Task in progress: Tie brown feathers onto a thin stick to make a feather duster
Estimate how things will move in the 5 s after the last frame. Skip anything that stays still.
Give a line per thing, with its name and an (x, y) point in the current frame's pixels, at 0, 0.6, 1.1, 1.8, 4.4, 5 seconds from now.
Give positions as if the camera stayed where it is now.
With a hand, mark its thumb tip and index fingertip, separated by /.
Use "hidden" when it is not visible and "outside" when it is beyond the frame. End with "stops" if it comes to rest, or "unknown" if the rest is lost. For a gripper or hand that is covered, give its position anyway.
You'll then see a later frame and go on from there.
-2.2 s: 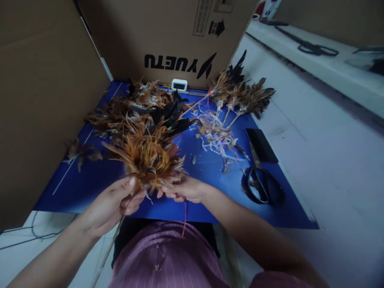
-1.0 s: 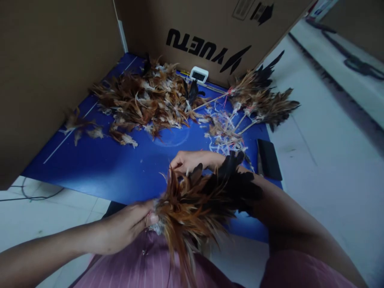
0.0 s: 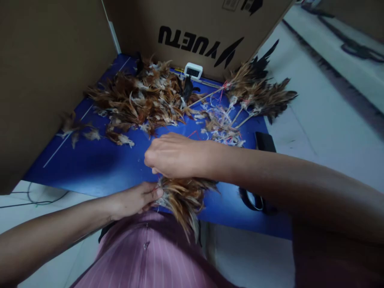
brown and black feather duster on a thin stick: (183, 194) (172, 157) (169, 159) (171, 159) (202, 158) (173, 138)
left hand: (170, 190)/(157, 202) (163, 172)/(152, 182) (157, 175)/(149, 186) (159, 180)/(151, 191) (167, 188)/(165, 182) (158, 163)/(153, 172)
right hand: (156, 169)/(156, 171) (162, 198)/(160, 195) (168, 195)/(161, 194) (164, 182)/(163, 185) (173, 183)/(175, 195) (166, 177)/(161, 180)

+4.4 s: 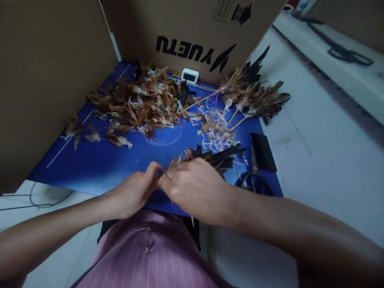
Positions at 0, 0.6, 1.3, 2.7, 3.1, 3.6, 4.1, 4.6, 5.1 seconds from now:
brown and black feather duster on a thin stick: (195, 157) (167, 139) (161, 143) (153, 139) (145, 137) (142, 139) (143, 138) (141, 138) (141, 136)
left hand: (162, 185)/(160, 179) (153, 162)/(149, 170) (150, 167)/(146, 171) (146, 163)/(144, 171) (141, 163)/(137, 169) (139, 165)/(135, 171) (140, 165)/(138, 165) (137, 167)/(134, 173) (137, 162)/(135, 173)
right hand: (167, 180)/(169, 191) (161, 175)/(156, 178) (158, 168)/(155, 168) (151, 164)/(159, 179) (145, 166)/(141, 169) (143, 167)/(142, 170) (142, 166)/(141, 171) (140, 165)/(139, 171) (139, 164)/(141, 168)

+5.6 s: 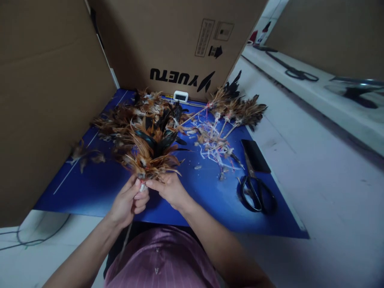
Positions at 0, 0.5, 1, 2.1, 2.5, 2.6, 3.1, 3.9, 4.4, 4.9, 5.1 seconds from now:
brown and black feather duster on a thin stick: (151, 155) (155, 158) (154, 155) (160, 137) (165, 141) (165, 141) (167, 145) (158, 146) (156, 147) (148, 143) (151, 145)
left hand: (143, 179)/(141, 185) (148, 183)/(149, 192) (144, 179)/(143, 186) (158, 165)/(151, 174) (162, 164)/(154, 169) (159, 163)/(156, 169) (165, 169)/(159, 174) (160, 169)/(154, 176) (157, 167)/(150, 175) (150, 163)/(149, 170) (152, 166)/(150, 172)
right hand: (146, 183)/(146, 183) (145, 181)/(151, 183) (149, 181)/(152, 188) (159, 167)/(159, 171) (162, 166)/(162, 170) (162, 167)/(162, 170) (160, 168)/(157, 167) (159, 170)/(159, 176) stops

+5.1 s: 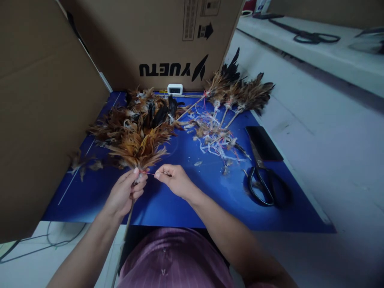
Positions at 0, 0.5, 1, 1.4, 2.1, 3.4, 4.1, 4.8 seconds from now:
brown and black feather duster on a thin stick: (141, 147) (162, 165) (194, 240) (183, 210) (155, 146) (163, 138) (165, 138) (163, 142)
left hand: (143, 169)/(144, 175) (149, 190)/(148, 201) (160, 236)/(162, 233) (161, 203)/(161, 201) (151, 168)/(146, 170) (148, 160)/(153, 161) (158, 170)/(157, 171) (155, 166)/(158, 162)

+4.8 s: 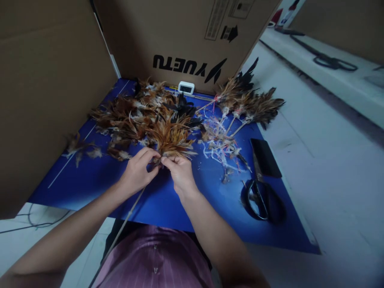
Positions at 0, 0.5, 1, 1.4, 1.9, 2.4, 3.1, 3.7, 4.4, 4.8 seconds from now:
right hand: (161, 157)/(164, 161) (162, 158)/(163, 164) (161, 160)/(160, 163) (161, 160)/(160, 164) (156, 164)/(159, 162) (156, 165)/(157, 162) (154, 165)/(157, 162) (165, 166)/(160, 162) (166, 170)/(163, 170) (169, 167)/(168, 163)

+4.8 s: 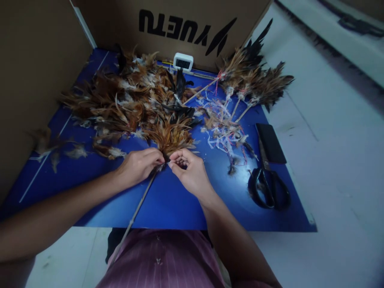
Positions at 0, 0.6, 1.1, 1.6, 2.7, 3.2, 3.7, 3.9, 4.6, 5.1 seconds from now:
left hand: (159, 161)/(164, 163) (161, 158)/(163, 160) (163, 161)/(165, 161) (162, 158)/(163, 160) (164, 162)/(157, 163) (162, 163)/(159, 160) (156, 164)/(160, 167) (151, 165)/(154, 168) (154, 167)/(154, 171) (155, 168)/(155, 172)
right hand: (172, 164)/(171, 160) (171, 163)/(172, 160) (169, 162)/(170, 160) (170, 160)/(169, 160) (166, 162)/(163, 168) (168, 160)/(162, 160) (168, 158)/(163, 156) stops

